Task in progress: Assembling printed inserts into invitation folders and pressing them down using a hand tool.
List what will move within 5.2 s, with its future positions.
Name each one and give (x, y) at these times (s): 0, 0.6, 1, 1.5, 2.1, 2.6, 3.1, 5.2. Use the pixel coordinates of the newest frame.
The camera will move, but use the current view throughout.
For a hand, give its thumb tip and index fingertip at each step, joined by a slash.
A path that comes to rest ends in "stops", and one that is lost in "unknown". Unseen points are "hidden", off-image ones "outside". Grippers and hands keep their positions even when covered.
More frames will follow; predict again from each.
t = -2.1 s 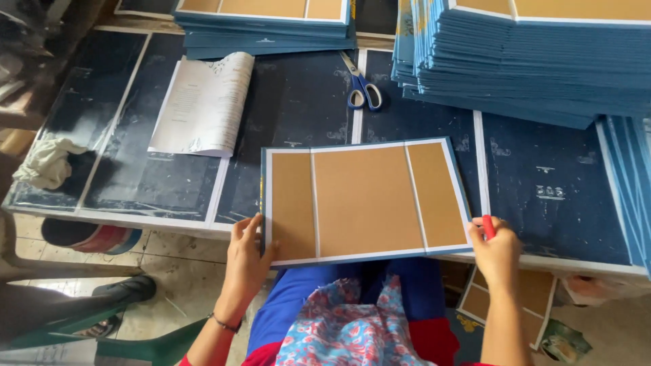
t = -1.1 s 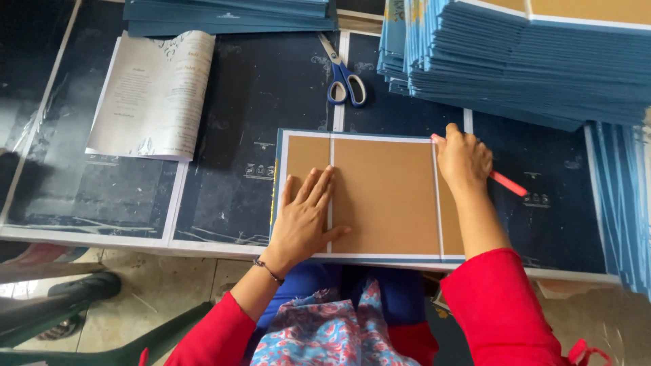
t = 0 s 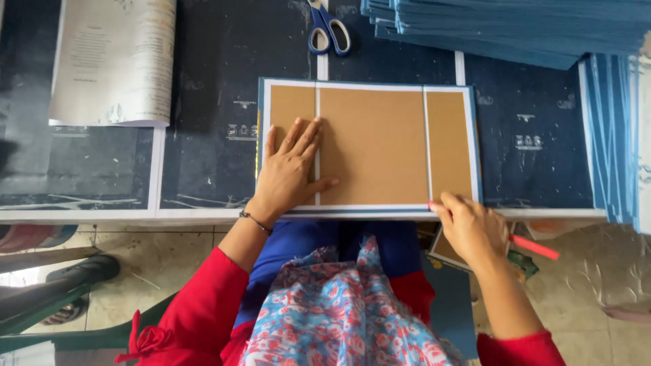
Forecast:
red pen-like pressing tool: (494, 232) (377, 224) (377, 216) (367, 105) (379, 157) (413, 206) (354, 206) (510, 235)
white printed invitation insert: (114, 59) (114, 59) (114, 59) (114, 59) (114, 59) (150, 27) (302, 87) (385, 160)
left hand: (337, 185)/(323, 130) (330, 172)/(321, 134) (330, 173)/(320, 134) (326, 175)/(315, 138) (279, 131)/(259, 86) (139, 104)/(100, 36) (240, 214)/(201, 134) (260, 205)/(252, 207)
right hand: (435, 209)/(446, 212) (322, 217)/(332, 213) (323, 206)/(332, 203) (320, 89)/(329, 92) (355, 148)/(362, 143) (394, 180)/(390, 173) (334, 186)/(339, 185) (493, 202)/(494, 199)

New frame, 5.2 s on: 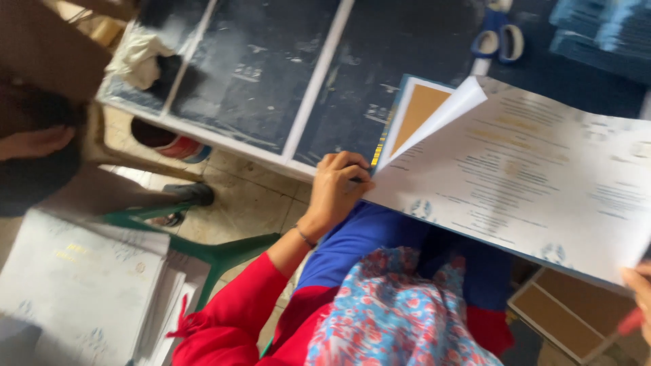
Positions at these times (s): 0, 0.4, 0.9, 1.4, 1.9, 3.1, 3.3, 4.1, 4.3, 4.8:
red pen-like pressing tool: (636, 318) (647, 295) (649, 296) hidden hidden outside outside (565, 171) (554, 224) (554, 221)
white printed invitation insert: (514, 183) (506, 170) (505, 170) (505, 181) (514, 179) (513, 168) (494, 169) (499, 172) stops
left hand: (374, 184)/(368, 184) (374, 184)/(368, 181) (373, 183)/(368, 182) (376, 185)/(368, 184) (371, 187)/(359, 177) (492, 192)/(485, 126) (522, 234)/(537, 170) (529, 251)/(552, 171) (530, 251)/(553, 172) (532, 214)/(553, 169)
right hand: (625, 273)/(627, 271) (610, 268)/(622, 268) (604, 269)/(616, 271) (574, 249)/(585, 247) (606, 273)/(618, 278) outside outside (571, 139)/(578, 125) (560, 182)/(567, 168) (560, 184)/(563, 172)

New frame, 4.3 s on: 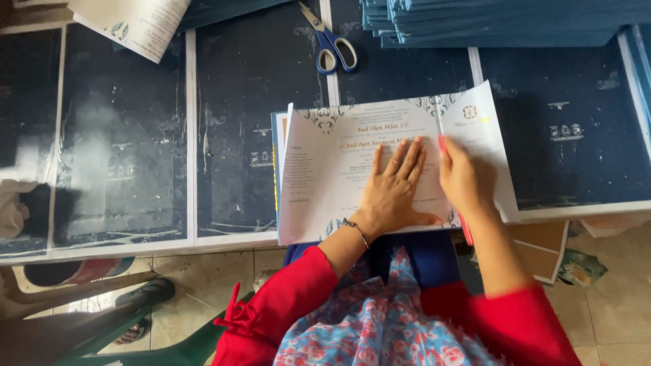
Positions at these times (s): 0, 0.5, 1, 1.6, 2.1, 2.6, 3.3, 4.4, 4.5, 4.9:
red pen-like pressing tool: (456, 189) (453, 187) (463, 259) (454, 217) (451, 194) (459, 167) (494, 241) (345, 235) (343, 205) (344, 240)
white printed invitation insert: (391, 168) (391, 168) (391, 168) (391, 168) (391, 168) (391, 164) (381, 178) (379, 169) stops
left hand: (440, 226)/(426, 151) (431, 191)/(427, 147) (450, 192)/(447, 144) (401, 207)/(381, 155) (403, 207)/(383, 155) (298, 205)/(271, 186) (296, 188)/(288, 194) (284, 199)/(275, 204) stops
right hand: (443, 152)/(443, 138) (442, 155)/(441, 143) (453, 239)/(456, 222) (448, 182)/(445, 168) (443, 159)/(441, 143) (452, 138)/(455, 122) (495, 210)/(495, 196) (333, 195)/(334, 181) (330, 169)/(332, 161) (333, 201)/(335, 190)

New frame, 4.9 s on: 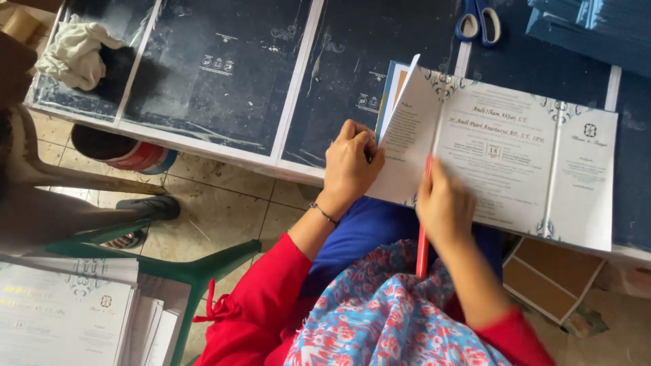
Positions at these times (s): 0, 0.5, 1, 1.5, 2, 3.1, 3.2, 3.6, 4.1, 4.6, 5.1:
red pen-like pressing tool: (424, 217) (417, 254) (419, 226) (584, 162) (586, 275) (643, 174) (644, 144) (616, 242) (601, 241) (597, 151) (559, 123)
white printed invitation insert: (494, 156) (497, 160) (496, 158) (501, 158) (498, 161) (510, 154) (511, 154) (509, 153) (508, 152) (507, 150) (504, 147)
left hand: (379, 154)/(370, 156) (380, 154)/(369, 156) (381, 152)/(369, 153) (380, 153)/(370, 159) (379, 154)/(371, 145) (376, 138)/(377, 135) (376, 138)/(377, 137) stops
right hand: (428, 174)/(432, 164) (419, 215)/(429, 196) (423, 186)/(431, 163) (591, 133)/(593, 121) (583, 238)/(591, 219) (604, 149)/(604, 147) (608, 125)/(606, 112) (571, 227)/(566, 209) (557, 225)/(546, 214) (550, 136)/(563, 133) (518, 114)/(514, 104)

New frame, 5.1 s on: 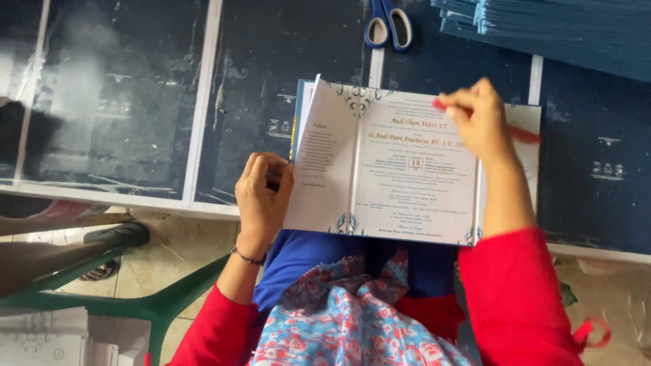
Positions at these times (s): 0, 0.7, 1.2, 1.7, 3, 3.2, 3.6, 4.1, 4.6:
red pen-like pressing tool: (486, 122) (443, 107) (408, 165) (374, 224) (347, 208) (357, 102) (350, 181) (437, 105) (395, 113)
left hand: (288, 166)/(282, 168) (286, 167)/(280, 168) (284, 168)/(278, 166) (284, 170)/(278, 167) (261, 171)/(265, 161) (261, 170)/(265, 163) (274, 168)/(274, 161) (295, 177)/(293, 172) (289, 181)/(292, 177)
right hand: (447, 115)/(440, 106) (403, 104)/(397, 95) (369, 163)/(361, 161) (343, 223)/(332, 223) (314, 212)/(316, 219) (316, 104)/(316, 101) (317, 178)/(310, 181) (432, 105)/(430, 89) (402, 113)/(400, 89)

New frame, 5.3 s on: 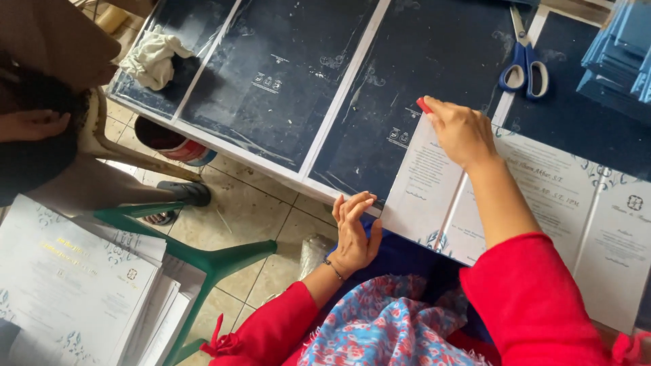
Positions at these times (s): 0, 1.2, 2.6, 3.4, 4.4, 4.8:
red pen-like pressing tool: (439, 119) (400, 240) (492, 282) (579, 210) (440, 226) (634, 358)
left hand: (381, 222)/(371, 202) (388, 220)/(387, 206) (388, 221)/(399, 209) (390, 220)/(400, 209) (413, 187)/(415, 159) (427, 192)/(416, 153)
right hand: (431, 119)/(423, 106) (394, 237)/(387, 225) (495, 279)/(507, 258) (593, 179)/(604, 164) (436, 220)/(434, 198) outside

